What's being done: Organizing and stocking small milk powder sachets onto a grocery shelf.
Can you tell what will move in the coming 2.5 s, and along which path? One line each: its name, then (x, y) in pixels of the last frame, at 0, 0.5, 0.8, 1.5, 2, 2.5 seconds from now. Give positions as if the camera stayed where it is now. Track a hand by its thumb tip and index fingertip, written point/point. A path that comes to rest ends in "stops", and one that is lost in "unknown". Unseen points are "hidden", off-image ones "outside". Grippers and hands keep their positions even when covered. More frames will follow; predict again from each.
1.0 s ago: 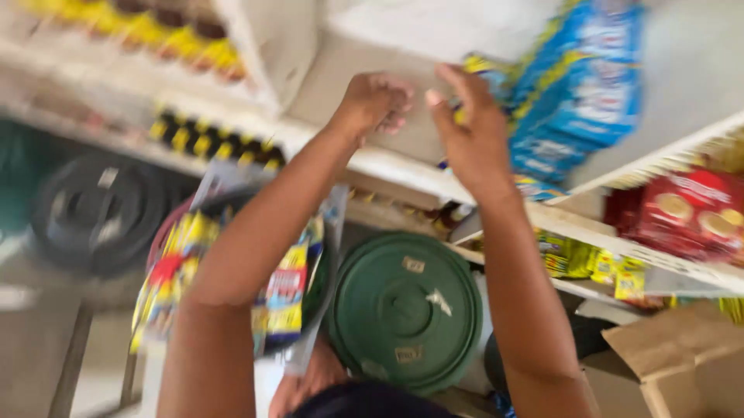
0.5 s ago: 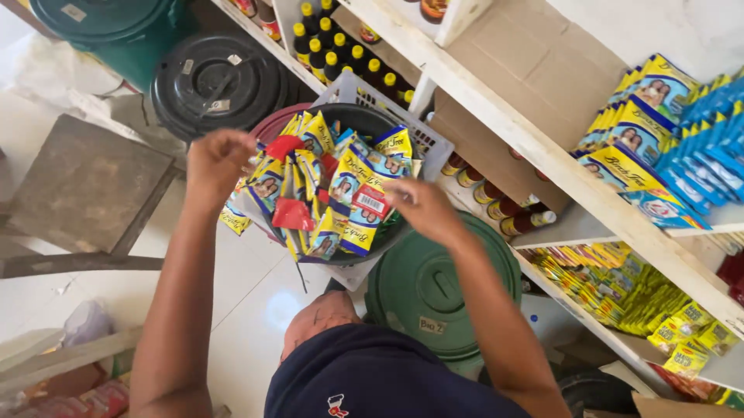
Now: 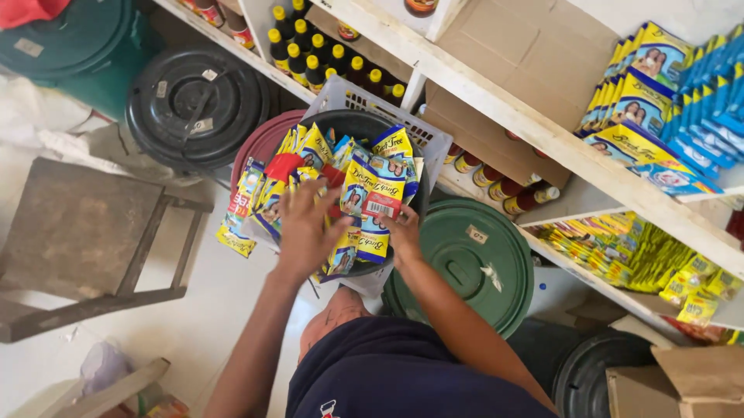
bundle of yellow Birch Tree sachets with red band: (379, 206) (373, 197) (372, 189) (368, 188) (432, 163) (404, 171)
left hand: (344, 219)/(334, 191) (340, 217)/(342, 180) (335, 215)/(332, 177) (333, 212)/(335, 174) (383, 195)/(375, 166) (409, 184)/(406, 168)
right hand: (380, 215)/(396, 207) (367, 209)/(379, 199) (369, 201)/(397, 190) (362, 189)/(384, 190) (443, 168)/(440, 171) (440, 176)/(462, 139)

